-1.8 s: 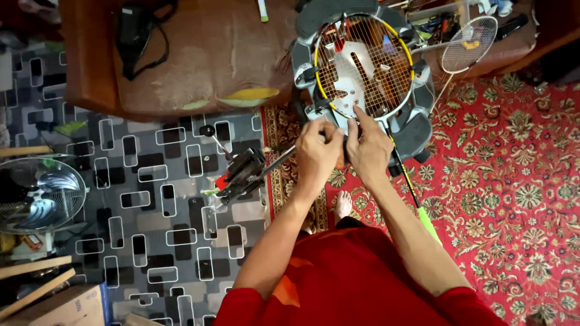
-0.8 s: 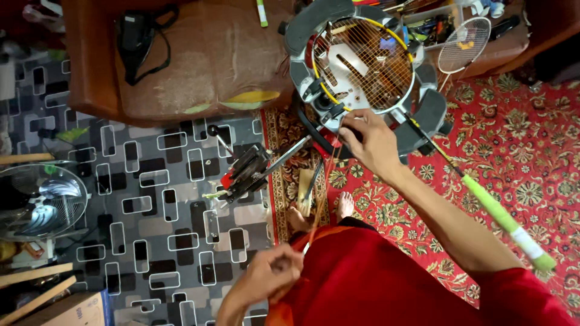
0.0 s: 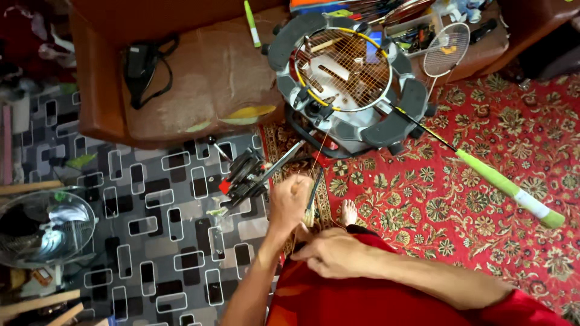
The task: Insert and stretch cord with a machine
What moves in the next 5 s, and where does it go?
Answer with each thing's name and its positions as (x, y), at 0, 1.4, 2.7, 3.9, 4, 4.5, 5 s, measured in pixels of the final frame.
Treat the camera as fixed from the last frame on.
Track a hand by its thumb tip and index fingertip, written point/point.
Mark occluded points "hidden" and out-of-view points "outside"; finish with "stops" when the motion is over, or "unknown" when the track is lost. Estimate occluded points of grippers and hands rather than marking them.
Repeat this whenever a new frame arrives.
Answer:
orange-handled string hook tool: hidden hidden (317, 139) (339, 146) (335, 151) hidden hidden
thin orange racket string: (319, 154) hidden hidden hidden hidden (315, 142) (302, 204)
left hand: (305, 182)/(311, 185) (298, 191)/(301, 185) (325, 115)/(322, 114) (346, 126)/(332, 122) (340, 130)/(329, 126) (311, 183)/(308, 179) (264, 277)/(269, 285)
right hand: (307, 258)/(298, 257) (342, 110)/(348, 102) (396, 60)/(402, 66) (403, 65)/(403, 69) (403, 65)/(404, 68) (355, 118)/(354, 125) (339, 130)/(337, 122)

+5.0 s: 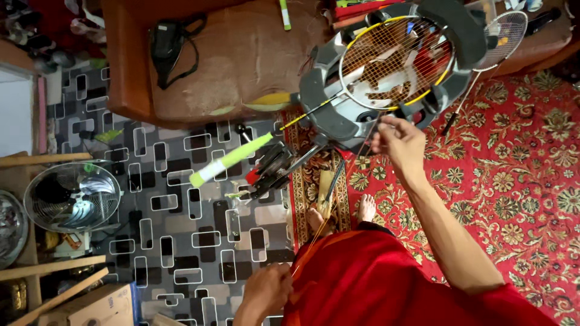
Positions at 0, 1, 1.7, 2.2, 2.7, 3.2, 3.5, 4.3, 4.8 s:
orange-handled string hook tool: hidden hidden hidden hidden hidden hidden (361, 128) (378, 147) (383, 148)
left hand: (289, 273)/(293, 281) (282, 222)/(270, 214) (313, 209)/(303, 198) (324, 195)/(320, 186) (384, 132)/(381, 124) (379, 116)/(381, 117) (375, 110)/(374, 112) (380, 128)/(368, 116) (386, 127)/(376, 120)
right hand: (380, 129)/(378, 119) (446, 94)/(467, 94) (344, 155)/(358, 133) (450, 83)/(442, 95) (413, 111)/(407, 117) (407, 114)/(398, 119) stops

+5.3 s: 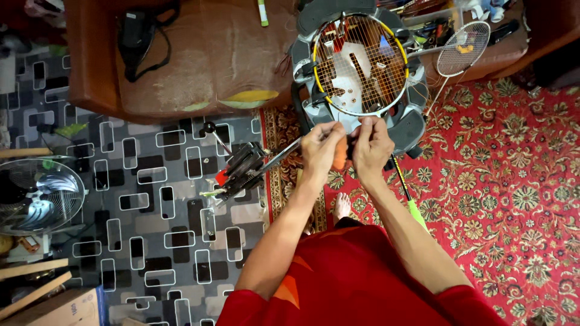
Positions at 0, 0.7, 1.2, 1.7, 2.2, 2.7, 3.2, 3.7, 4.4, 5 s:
orange-handled string hook tool: (341, 151) (287, 247) hidden hidden hidden hidden hidden hidden hidden (328, 142)
thin orange racket string: hidden (326, 167) (319, 172) (312, 177) hidden hidden hidden hidden hidden hidden
left hand: (345, 129)/(339, 123) (303, 222)/(305, 219) (309, 231)/(312, 233) (311, 169)/(318, 169) (270, 226)/(268, 226) (277, 229)/(280, 221) (276, 209)/(281, 198) (316, 116)/(312, 109) (333, 98)/(330, 98) (326, 116)/(324, 116)
right hand: (370, 117)/(361, 120) (341, 129)/(340, 127) (347, 145)/(334, 144) (299, 300)/(279, 304) (364, 166)/(384, 141) (428, 97)/(439, 86) (359, 102)/(367, 96) (440, 43)/(438, 48) (441, 28)/(435, 38) (442, 31)/(435, 38)

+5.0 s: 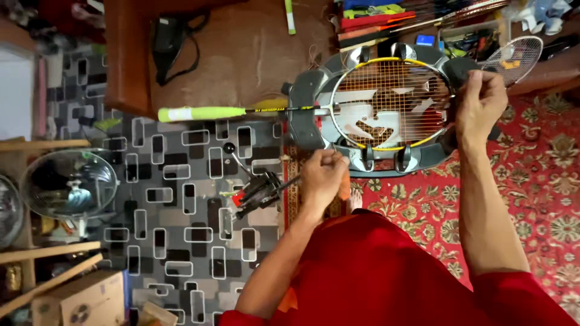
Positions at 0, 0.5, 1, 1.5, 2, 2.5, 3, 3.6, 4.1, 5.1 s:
orange-handled string hook tool: (344, 184) (347, 211) (282, 261) (288, 201) (294, 149) (299, 102) (316, 77) (317, 143) (341, 164) (348, 191)
thin orange racket string: hidden hidden (314, 213) (317, 186) (342, 185) (327, 209) (318, 218) (290, 66) stops
left hand: (345, 158)/(342, 156) (351, 183)/(351, 180) (294, 266)/(297, 253) (285, 216)/(286, 217) (329, 77)/(341, 71) (323, 79)/(319, 73) (332, 84)/(328, 75) (322, 151)/(325, 138) (344, 173)/(346, 156) (350, 170)/(342, 161)
right hand: (481, 71)/(473, 77) (465, 87)/(462, 87) (339, 163)/(343, 158) (342, 196)/(328, 186) (340, 218)/(330, 206) (302, 265)/(293, 256) (296, 282)/(300, 283) (392, 186)/(396, 180) (370, 173)/(376, 169) (375, 166)/(375, 165)

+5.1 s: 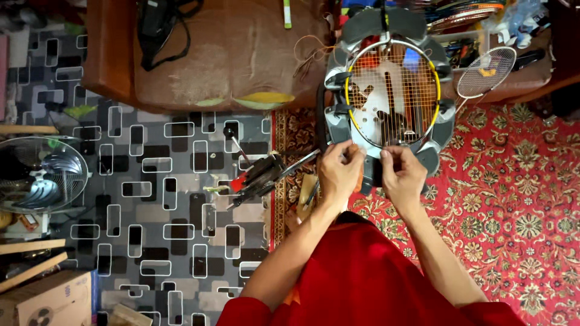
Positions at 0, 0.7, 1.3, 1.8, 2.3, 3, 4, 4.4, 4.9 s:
orange-handled string hook tool: (359, 175) (349, 172) (282, 256) (248, 295) hidden hidden hidden hidden (358, 185)
thin orange racket string: (308, 50) (308, 50) (324, 193) (291, 248) (300, 235) (346, 160) (371, 143) (358, 134) (339, 125)
left hand: (363, 153)/(353, 145) (354, 154)/(354, 145) (285, 261)/(286, 263) (246, 304)/(250, 304) (258, 270)/(255, 278) (294, 177)/(296, 176) (374, 130)/(367, 134) (349, 113)/(346, 118) (365, 158)/(361, 144)
right hand: (385, 152)/(384, 151) (378, 153)/(377, 153) (346, 163)/(346, 152) (336, 178)/(329, 170) (332, 192)/(326, 182) (407, 148)/(392, 146) (419, 148)/(376, 145) (419, 140)/(377, 139) (383, 155)/(383, 158)

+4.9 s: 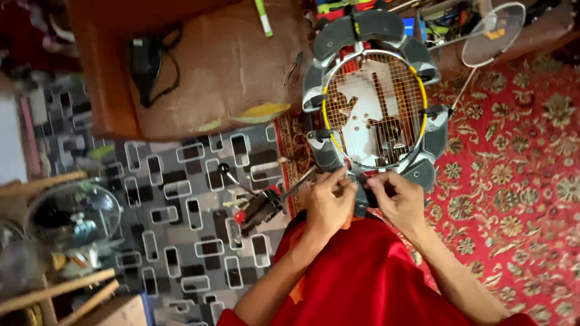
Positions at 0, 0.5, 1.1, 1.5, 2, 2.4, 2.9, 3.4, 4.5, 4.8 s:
orange-handled string hook tool: (348, 216) (364, 208) (358, 207) (348, 196) (313, 256) (297, 310) hidden hidden (327, 277) (321, 290)
thin orange racket string: (319, 155) (298, 149) (290, 152) (290, 143) (338, 197) (328, 230) (319, 208) (357, 206) (351, 198) (343, 204)
left hand: (351, 187)/(345, 171) (365, 177)/(346, 168) (354, 178)/(342, 168) (348, 171)/(341, 162) (328, 234)/(329, 221) (310, 297)/(309, 281) (305, 240)/(305, 232) (342, 160)/(339, 153) (343, 229)/(346, 231) (334, 252)/(333, 247)
right hand: (369, 180)/(370, 184) (379, 179)/(375, 188) (383, 177)/(372, 184) (376, 178)/(364, 183) (357, 193)/(354, 185) (350, 203)/(345, 187) (337, 236)/(345, 233) (340, 247)/(339, 224) (358, 254)/(355, 229) (354, 259)/(349, 240)

